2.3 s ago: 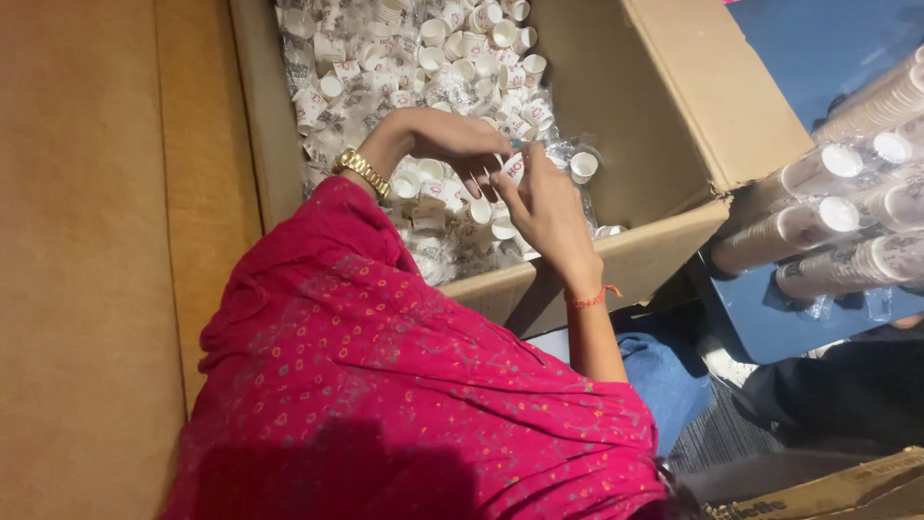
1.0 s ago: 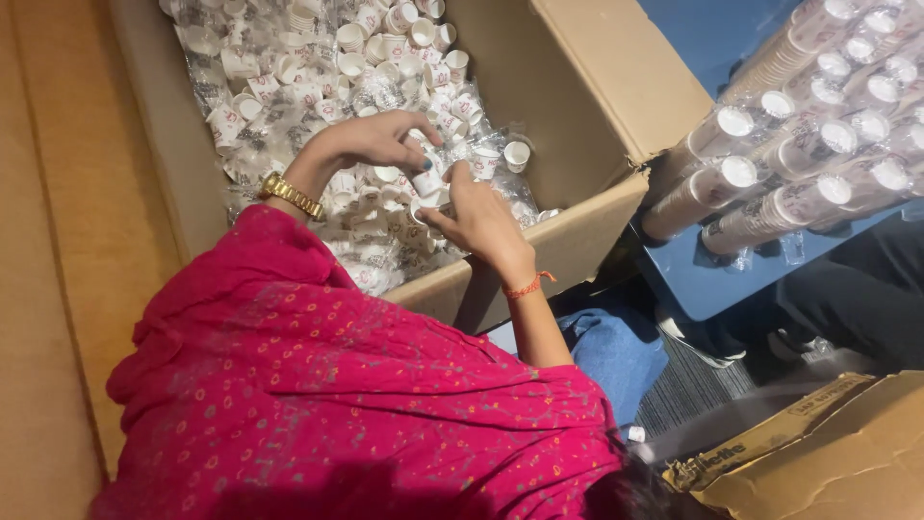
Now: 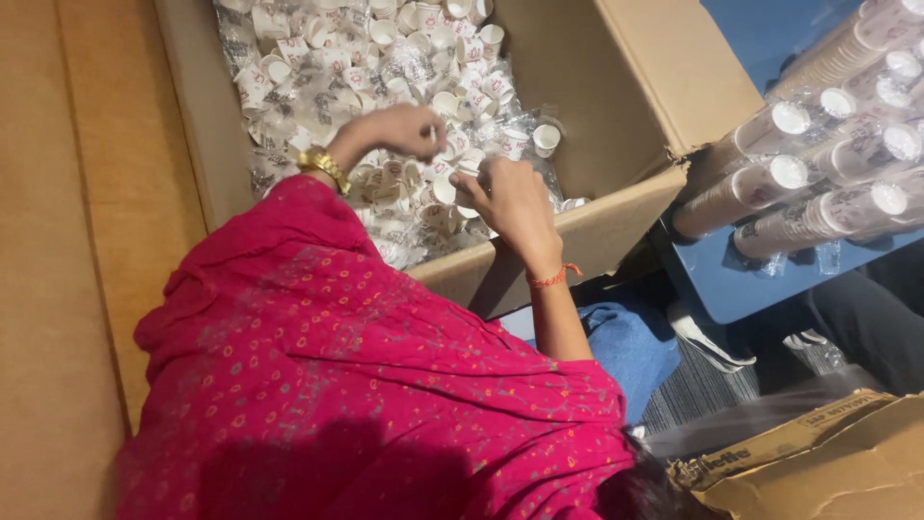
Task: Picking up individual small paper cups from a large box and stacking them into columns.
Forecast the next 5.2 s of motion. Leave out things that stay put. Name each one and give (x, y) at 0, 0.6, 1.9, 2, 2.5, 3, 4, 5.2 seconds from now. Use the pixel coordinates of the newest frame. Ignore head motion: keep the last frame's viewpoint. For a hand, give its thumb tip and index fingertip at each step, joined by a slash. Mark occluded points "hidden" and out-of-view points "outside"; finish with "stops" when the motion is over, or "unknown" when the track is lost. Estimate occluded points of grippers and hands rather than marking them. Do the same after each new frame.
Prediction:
stack of nested paper cups: (481, 176) (486, 179) (476, 179) (468, 173) (490, 150) (484, 137) (474, 179) (461, 180)
left hand: (436, 150)/(441, 148) (402, 168)/(408, 160) (459, 168)/(447, 180) (464, 143)/(463, 163) (428, 203)/(426, 191) (456, 168)/(474, 100) (399, 183)/(404, 171) (467, 161)/(457, 181)
right hand: (451, 177)/(488, 195) (454, 174)/(488, 191) (452, 191)/(481, 154) (456, 177)/(484, 162) (474, 154)/(501, 164) (482, 143)/(493, 159) (451, 180)/(490, 199) (445, 194)/(474, 164)

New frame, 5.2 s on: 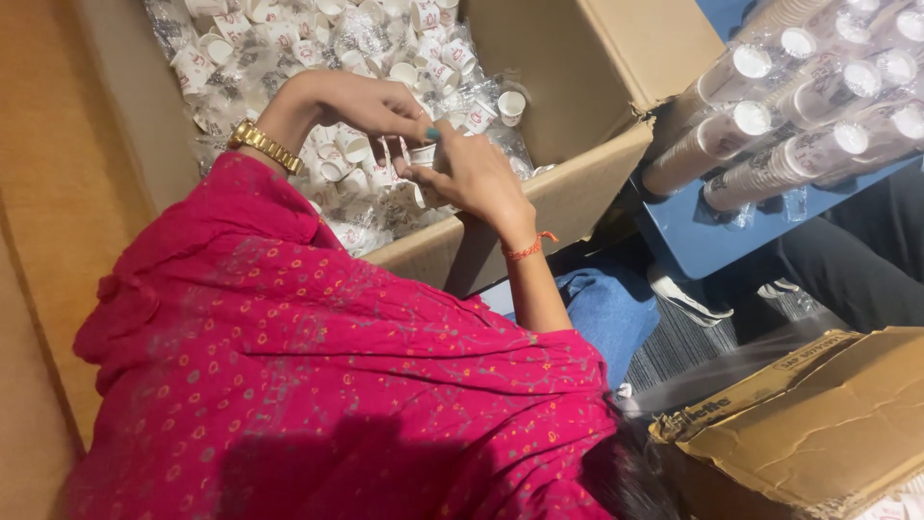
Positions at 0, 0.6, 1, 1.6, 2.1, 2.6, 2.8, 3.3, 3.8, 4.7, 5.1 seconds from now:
stack of nested paper cups: (423, 155) (432, 148) (446, 116) (444, 136) (444, 144) (437, 137) (444, 139) (442, 144) (443, 157) (446, 143) (446, 136)
left hand: (428, 135)/(421, 156) (348, 141)/(347, 143) (405, 158)/(410, 108) (362, 172)/(368, 140) (351, 171)/(354, 159) (388, 162)/(422, 130) (399, 158)/(430, 132) (426, 145)/(439, 149) (441, 127)/(449, 133) (375, 185)/(388, 168) (394, 172)/(399, 139)
right hand: (407, 170)/(436, 137) (415, 154)/(449, 169) (427, 130)/(457, 114) (424, 152)/(455, 123) (424, 158)/(465, 132) (423, 141)/(450, 123) (432, 144)/(456, 128) (416, 156)/(450, 127) (426, 177)/(455, 128) (427, 160)/(463, 120) (436, 152)/(458, 109)

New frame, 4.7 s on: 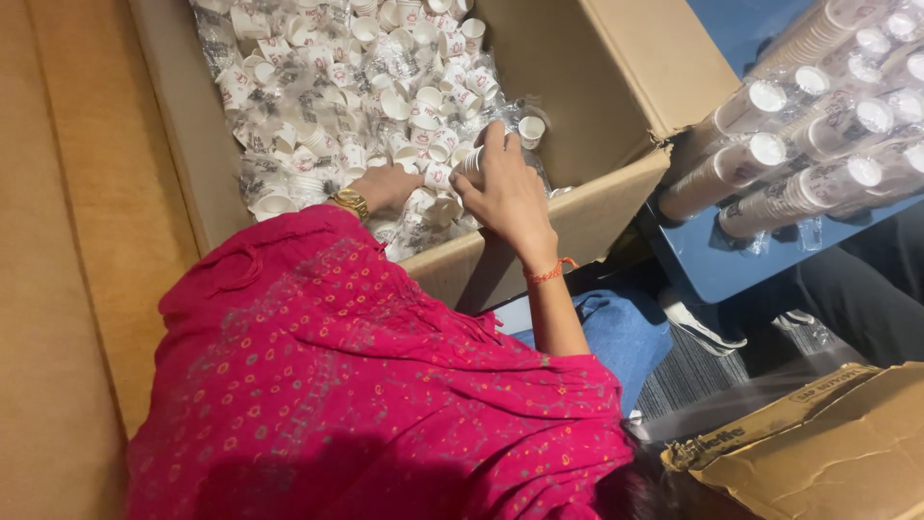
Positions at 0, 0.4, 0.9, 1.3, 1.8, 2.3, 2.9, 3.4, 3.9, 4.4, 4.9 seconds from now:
stack of nested paper cups: (474, 162) (474, 156) (474, 155) (477, 158) (479, 157) (477, 157) (499, 133) (484, 145) (479, 161) stops
small white paper cup: (437, 176) (433, 169) (449, 122) (422, 143) hidden hidden hidden hidden hidden hidden hidden
small white paper cup: hidden hidden hidden (426, 99) (443, 104) (430, 99) (448, 132) (455, 137) hidden hidden hidden
small white paper cup: hidden hidden hidden hidden hidden hidden hidden hidden (414, 143) (414, 143) (441, 137)
left hand: (400, 200)/(413, 183) (419, 188)/(425, 157) (428, 130)/(457, 101) (435, 124)/(427, 77) (433, 109)/(446, 88) (440, 120)/(412, 75) (448, 154)/(459, 82) (459, 166)/(494, 92) (368, 211)/(403, 192) (377, 184)/(378, 173) (427, 113)/(432, 137)
right hand: (455, 178)/(491, 140) (464, 171)/(487, 130) (462, 172)/(485, 132) (464, 174)/(487, 133) (464, 173)/(486, 132) (464, 172)/(486, 131) (474, 138)/(512, 106) (456, 157)/(494, 123) (461, 174)/(491, 142) (461, 176)/(492, 146) (464, 169)/(495, 134)

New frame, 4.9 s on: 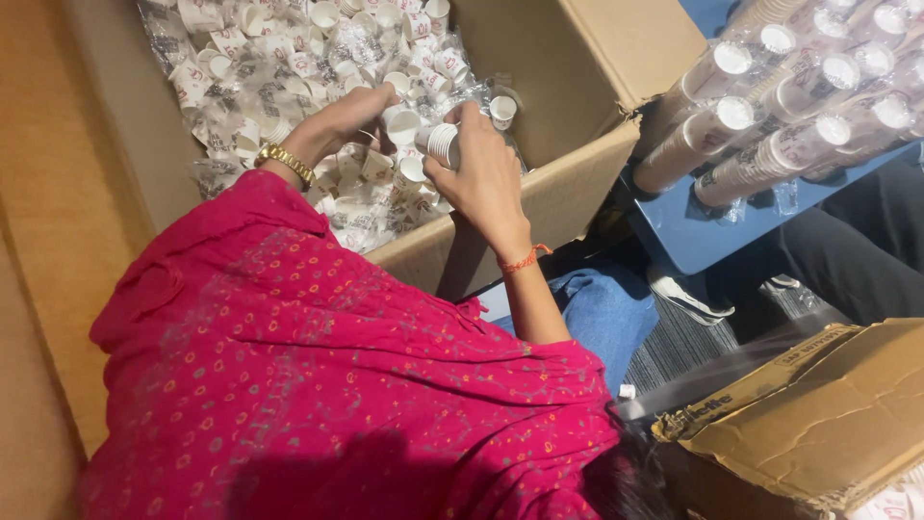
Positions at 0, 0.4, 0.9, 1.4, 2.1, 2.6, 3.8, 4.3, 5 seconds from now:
small white paper cup: (401, 126) (415, 140) hidden hidden hidden hidden hidden hidden hidden
left hand: (389, 100)/(397, 125) (426, 120)/(427, 150) (376, 176)/(405, 140) (422, 182)/(419, 143) (406, 164)/(436, 133) (429, 180)/(430, 162) (409, 159)/(437, 128) (382, 163)/(393, 155) (391, 191)/(370, 164)

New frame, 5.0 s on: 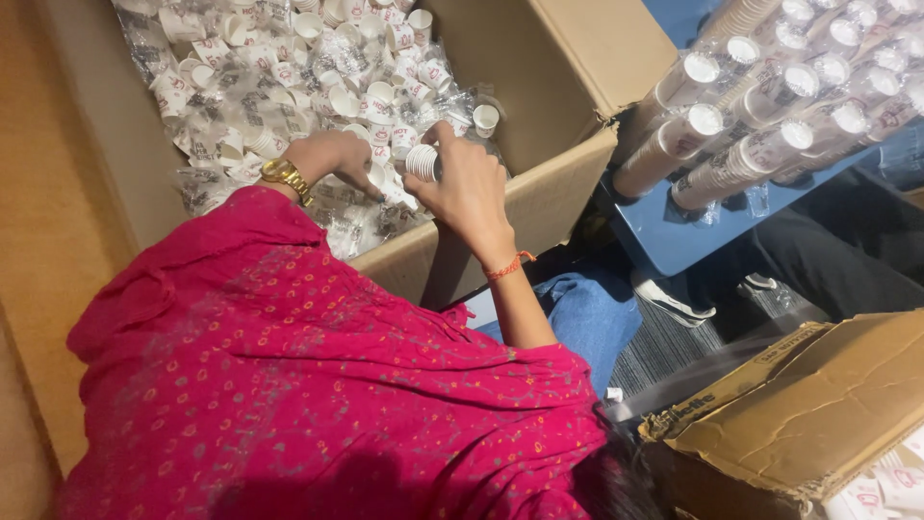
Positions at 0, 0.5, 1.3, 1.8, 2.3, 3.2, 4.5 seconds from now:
left hand: (375, 202)/(353, 175) (380, 161)/(376, 149) (412, 180)/(434, 131) (409, 173)/(424, 127) (364, 131)/(381, 118) (315, 189)/(319, 167) (319, 170)/(316, 169)

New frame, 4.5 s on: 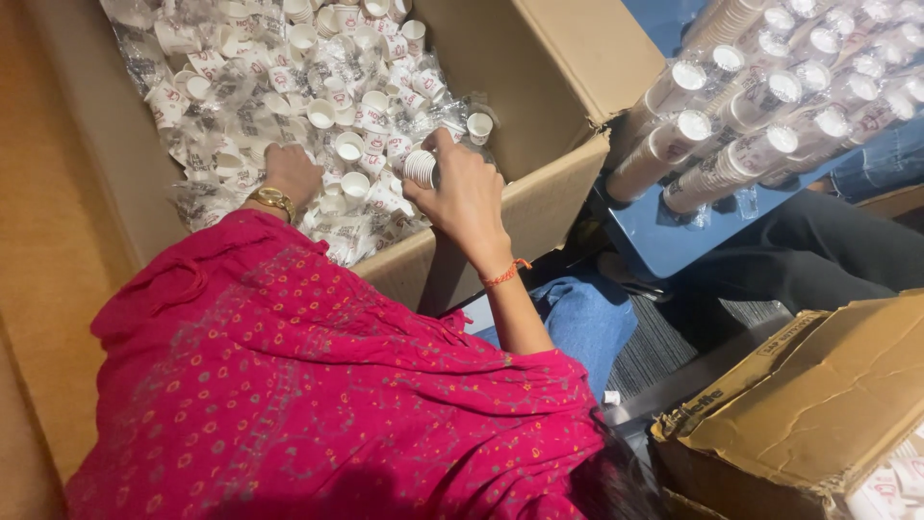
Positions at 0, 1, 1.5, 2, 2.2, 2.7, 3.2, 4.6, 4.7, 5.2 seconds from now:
stack of nested paper cups: (422, 168) (413, 134) (415, 138) (412, 150) (413, 148) (415, 150) (421, 143) (417, 162) stops
small white paper cup: hidden hidden hidden hidden (378, 144) (397, 141) hidden hidden hidden hidden
left hand: (311, 178)/(309, 177) (389, 93)/(395, 142) (359, 121)/(368, 143) (339, 166)/(339, 169) (381, 166)/(365, 137) (393, 170)/(419, 123) (403, 106)/(417, 90) (233, 170)/(228, 164) (242, 165)/(198, 135) (274, 186)/(262, 177)
right hand: (407, 181)/(433, 148) (387, 145)/(413, 108) (391, 150)/(418, 110) (393, 164)/(418, 125) (397, 162)/(419, 124) (395, 166)/(420, 128) (400, 152)/(416, 116) (401, 169)/(420, 138) (400, 169)/(417, 138) (396, 174)/(413, 142)

